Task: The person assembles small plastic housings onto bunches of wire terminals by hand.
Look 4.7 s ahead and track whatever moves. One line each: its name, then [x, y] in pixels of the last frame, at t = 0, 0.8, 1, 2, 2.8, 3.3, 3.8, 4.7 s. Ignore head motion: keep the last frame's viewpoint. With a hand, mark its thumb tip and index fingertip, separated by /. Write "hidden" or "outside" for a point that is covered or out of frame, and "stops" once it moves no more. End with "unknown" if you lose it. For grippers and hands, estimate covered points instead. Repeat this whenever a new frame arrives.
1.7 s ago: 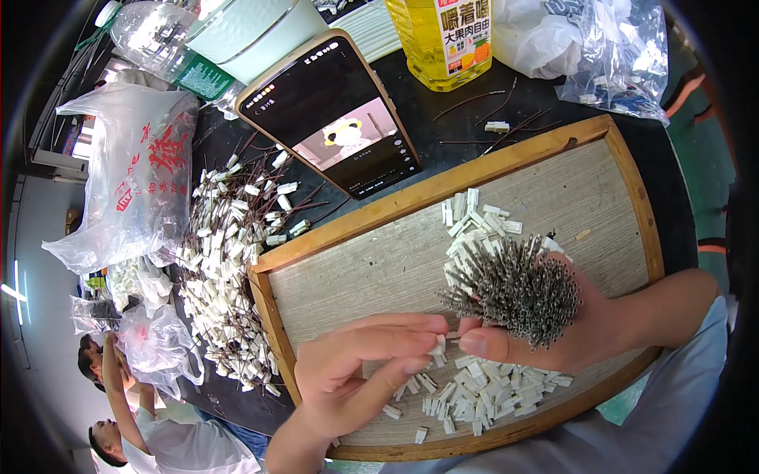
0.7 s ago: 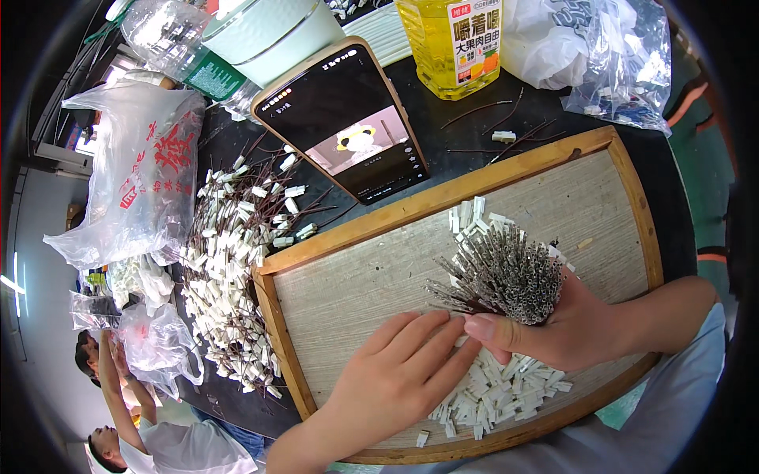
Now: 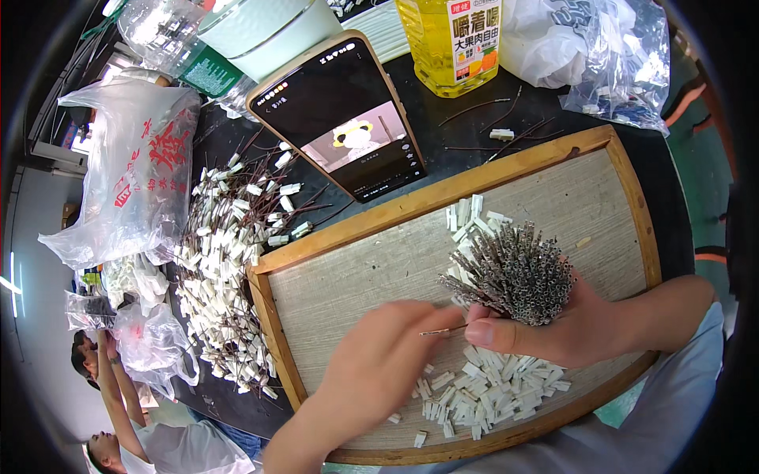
bundle of brown wires with metal terminals: [517, 276] [525, 288] [517, 295] [515, 273] [530, 289] [512, 273] [518, 278] [528, 294]
white plastic housing: hidden hidden hidden [419, 321] [438, 355] hidden hidden hidden
white plastic housing: hidden hidden hidden hidden hidden [408, 352] [396, 320] [430, 355]
left hand: [436, 351]/[452, 322] [426, 359]/[443, 339] [434, 368]/[453, 350] [412, 339]/[420, 311] [428, 368]/[433, 343] [247, 267]/[219, 245] [395, 341]/[395, 316] [426, 373]/[417, 358]
right hand: [478, 337]/[469, 330] [476, 349]/[474, 338] [480, 356]/[470, 339] [476, 324]/[469, 321] [473, 355]/[471, 346] [470, 326]/[472, 329] [471, 332]/[464, 322] [472, 358]/[466, 345]

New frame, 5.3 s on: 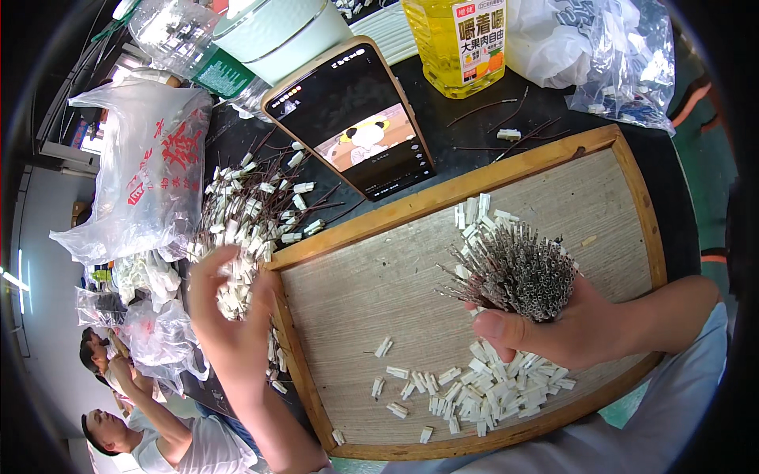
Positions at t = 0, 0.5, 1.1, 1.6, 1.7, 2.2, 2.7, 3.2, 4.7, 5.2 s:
bundle of brown wires with metal terminals: [519, 275] [520, 280] [525, 290] [520, 292] [519, 288] [517, 274] [519, 282] [525, 288] [519, 270] [522, 278]
white plastic housing: [383, 347] [389, 316] [414, 338] [396, 325] [260, 285] hidden hidden hidden hidden hidden
white plastic housing: [397, 372] [397, 372] [397, 372] [397, 372] [397, 372] [401, 358] [407, 324] [412, 340] hidden hidden
left hand: [263, 280]/[235, 257] [386, 336]/[383, 315] [396, 350]/[389, 330] [372, 341]/[366, 324] [257, 306]/[247, 289] [403, 373]/[406, 351] [397, 336]/[395, 317] [402, 347]/[391, 329] [425, 399]/[434, 368] [410, 337]/[412, 316]
right hand: [476, 323]/[476, 328] [473, 333]/[462, 317] [475, 343]/[472, 331] [472, 349]/[469, 334] [469, 347]/[467, 332] [476, 332]/[466, 319] [479, 334]/[468, 319] [474, 346]/[479, 335] [482, 327]/[480, 320] [480, 330]/[473, 319]

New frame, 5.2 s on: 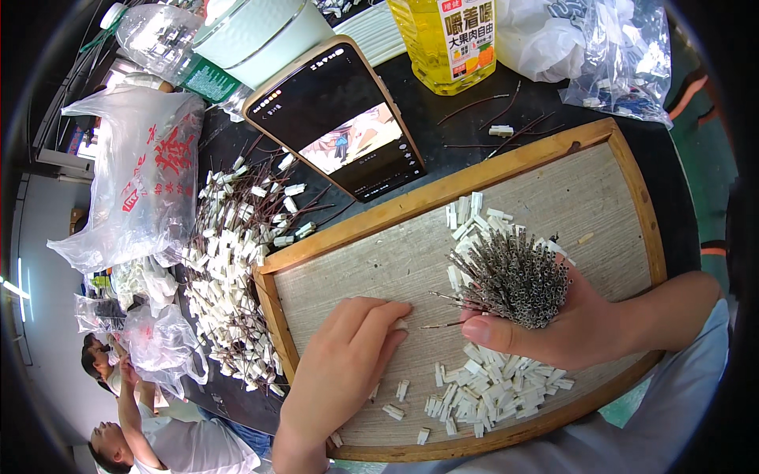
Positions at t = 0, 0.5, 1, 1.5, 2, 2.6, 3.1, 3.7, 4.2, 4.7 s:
bundle of brown wires with metal terminals: [515, 280] [522, 290] [513, 321] [510, 291] [513, 294] [514, 283] [509, 282] [520, 286] [514, 315] [503, 272]
white plastic housing: [400, 324] [407, 351] [449, 368] [222, 280] hidden hidden hidden hidden hidden hidden
white plastic housing: hidden hidden hidden hidden hidden [433, 329] [405, 321] [426, 347] [444, 359] hidden
left hand: [404, 338]/[405, 318] [418, 362]/[399, 324] [446, 376]/[447, 351] [240, 286]/[217, 268] [444, 409]/[463, 373] [424, 343]/[426, 316] [410, 331]/[403, 310] [422, 358]/[424, 326] [437, 365]/[445, 339] [227, 273]/[211, 253]
right hand: [471, 333]/[465, 321] [467, 345]/[471, 339] [472, 368]/[468, 352] [464, 352]/[469, 340] [466, 346]/[464, 344] [469, 336]/[456, 330] [470, 337]/[459, 328] [471, 344]/[466, 327] [473, 366]/[467, 347] [467, 334]/[459, 316]

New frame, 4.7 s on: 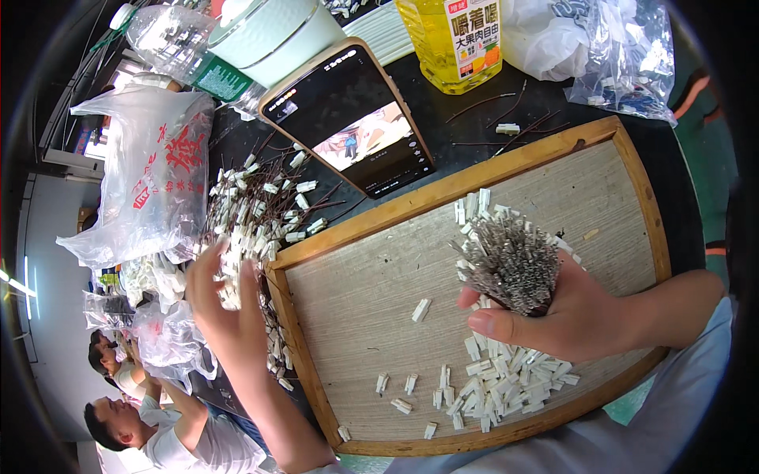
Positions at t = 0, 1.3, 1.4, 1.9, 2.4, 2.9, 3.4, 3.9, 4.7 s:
bundle of brown wires with metal terminals: [510, 264] [519, 286] [517, 293] [508, 298] [503, 301] [502, 292] [510, 260] [530, 252] [525, 250]
white plastic housing: [421, 309] [425, 332] [431, 337] [457, 346] [455, 343] [424, 335] hidden hidden hidden
white plastic housing: [385, 379] [385, 379] [385, 379] [385, 379] [385, 379] [385, 379] [385, 379] [392, 350] [403, 300]
white plastic housing: [410, 384] [410, 384] [410, 384] [410, 384] [410, 384] [410, 384] [410, 384] [422, 352] [422, 354]
left hand: [241, 267]/[225, 248] [413, 347]/[414, 324] [419, 350]/[423, 334] [432, 357]/[446, 346] [433, 358]/[445, 346] [413, 343]/[415, 331] [382, 384]/[367, 354] [408, 369]/[409, 350] [392, 312]/[405, 289]
right hand: [475, 324]/[468, 307] [478, 348]/[473, 329] [480, 352]/[471, 333] [476, 360]/[466, 342] [485, 356]/[470, 334] [474, 350]/[467, 331] [478, 310]/[479, 314] [492, 285]/[495, 336] [481, 303]/[487, 330]

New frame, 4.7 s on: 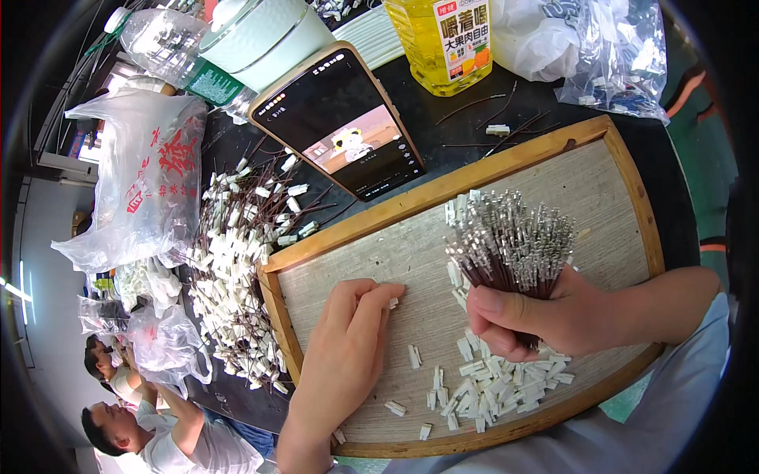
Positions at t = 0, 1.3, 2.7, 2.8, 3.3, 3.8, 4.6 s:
bundle of brown wires with metal terminals: [515, 251] [516, 272] [506, 266] [507, 261] [496, 272] [499, 279] [496, 285]
white plastic housing: [393, 303] [403, 340] hidden hidden hidden hidden hidden
white plastic housing: [414, 355] [414, 355] [414, 355] [414, 355] [411, 323] [394, 333] [399, 344]
left hand: [383, 315]/[396, 292] [404, 353]/[411, 322] [237, 270]/[215, 251] [337, 317]/[319, 289] [412, 340]/[410, 310] [397, 351]/[384, 327] [411, 350]/[408, 329]
right hand: [471, 305]/[477, 332] [473, 347]/[473, 335] [468, 319]/[445, 321] [468, 315]/[447, 320] [467, 324]/[462, 325] [466, 343]/[464, 330] [466, 347]/[461, 334]

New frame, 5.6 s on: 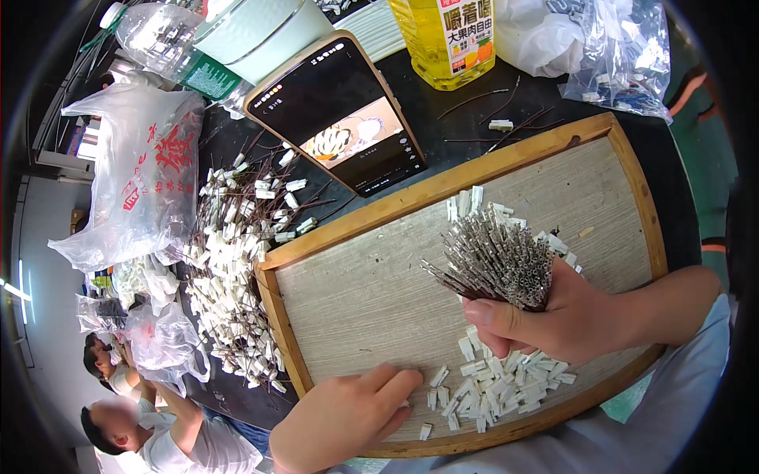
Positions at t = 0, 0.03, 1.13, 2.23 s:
bundle of brown wires with metal terminals: [500, 263] [500, 263] [508, 291] [504, 309]
white plastic housing: hidden hidden [407, 347] [447, 356]
left hand: [407, 413]/[407, 385] [407, 413]/[408, 386] [415, 354]/[404, 332] [426, 372]/[438, 361]
right hand: [473, 319]/[476, 322] [473, 318]/[477, 322] [470, 358]/[468, 344] [484, 370]/[468, 344]

